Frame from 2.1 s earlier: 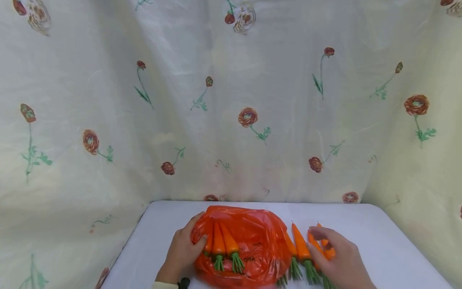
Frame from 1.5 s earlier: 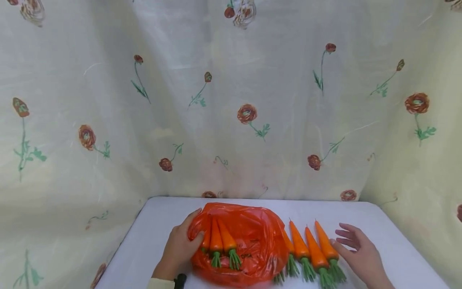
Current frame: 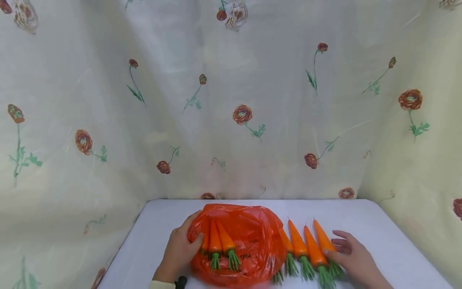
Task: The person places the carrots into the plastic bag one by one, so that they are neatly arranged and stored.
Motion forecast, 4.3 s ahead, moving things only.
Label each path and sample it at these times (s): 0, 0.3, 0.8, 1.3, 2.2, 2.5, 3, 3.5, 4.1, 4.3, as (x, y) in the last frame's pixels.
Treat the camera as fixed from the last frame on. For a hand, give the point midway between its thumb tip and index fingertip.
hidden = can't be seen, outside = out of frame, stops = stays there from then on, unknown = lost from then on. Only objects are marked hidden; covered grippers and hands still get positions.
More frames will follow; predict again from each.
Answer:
orange carrot with green top: (326, 245) (326, 245) (326, 245) (325, 245) (331, 243) (330, 240) (325, 234) (308, 235) (257, 242) (240, 241)
right hand: (325, 234) (324, 235) (324, 236) (324, 237) (330, 233) (329, 231) (324, 225) (309, 226) (262, 232) (246, 230)

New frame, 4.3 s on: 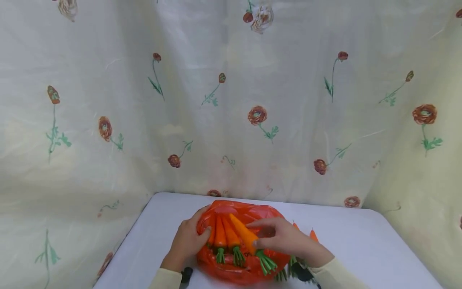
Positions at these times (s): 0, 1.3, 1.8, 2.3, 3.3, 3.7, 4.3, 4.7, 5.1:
right hand: (254, 229) (247, 227) (245, 229) (247, 230) (288, 234) (307, 237) (323, 235) (327, 236) (324, 239)

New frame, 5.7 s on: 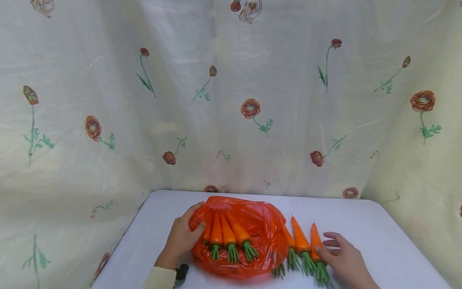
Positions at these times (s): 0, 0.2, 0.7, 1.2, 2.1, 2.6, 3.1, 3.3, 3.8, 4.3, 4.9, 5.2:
orange carrot with green top: (317, 249) (317, 248) (316, 248) (316, 247) (321, 247) (320, 244) (315, 239) (308, 236) (277, 228) (239, 232) (246, 229) (249, 227)
right hand: (317, 235) (316, 236) (314, 239) (313, 241) (316, 238) (316, 232) (314, 226) (307, 223) (277, 217) (242, 221) (248, 219) (252, 219)

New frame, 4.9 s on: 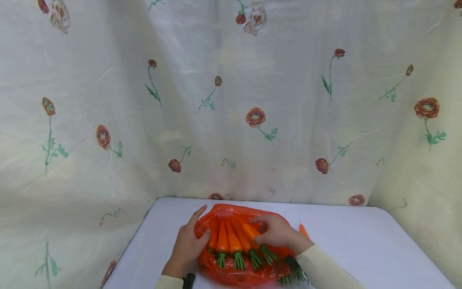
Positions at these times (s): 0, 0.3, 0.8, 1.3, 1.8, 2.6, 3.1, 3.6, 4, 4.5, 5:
orange carrot with green top: (304, 232) (304, 232) (304, 232) (304, 232) (304, 232) (304, 232) (304, 232) (304, 232) (304, 232) (304, 232) (330, 245)
right hand: (254, 226) (258, 226) (259, 228) (260, 229) (259, 226) (305, 226) (319, 232) (318, 236) (316, 237) (310, 237) (308, 241)

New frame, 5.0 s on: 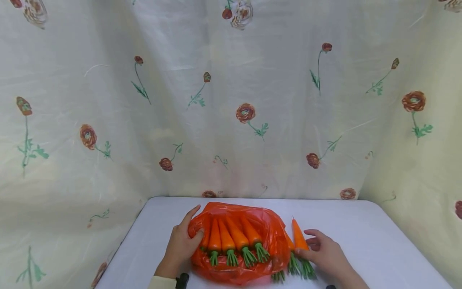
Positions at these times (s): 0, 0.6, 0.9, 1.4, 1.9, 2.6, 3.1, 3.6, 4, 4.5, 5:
orange carrot with green top: (300, 242) (302, 243) (303, 244) (306, 243) (308, 242) (305, 240) (303, 238) (305, 233) (287, 232) (252, 240) (227, 242)
right hand: (300, 235) (301, 237) (302, 237) (305, 234) (307, 232) (304, 231) (303, 228) (306, 223) (290, 219) (257, 228) (235, 234)

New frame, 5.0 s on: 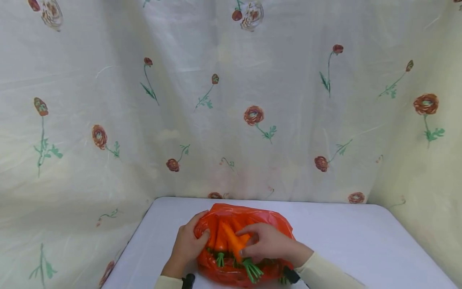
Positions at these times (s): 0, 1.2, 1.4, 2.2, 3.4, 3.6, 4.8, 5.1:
orange carrot with green top: (235, 245) (221, 235) (221, 235) (217, 236) stops
right hand: (242, 237) (229, 227) (229, 228) (228, 228) (289, 222) (302, 223) (297, 234) (293, 237)

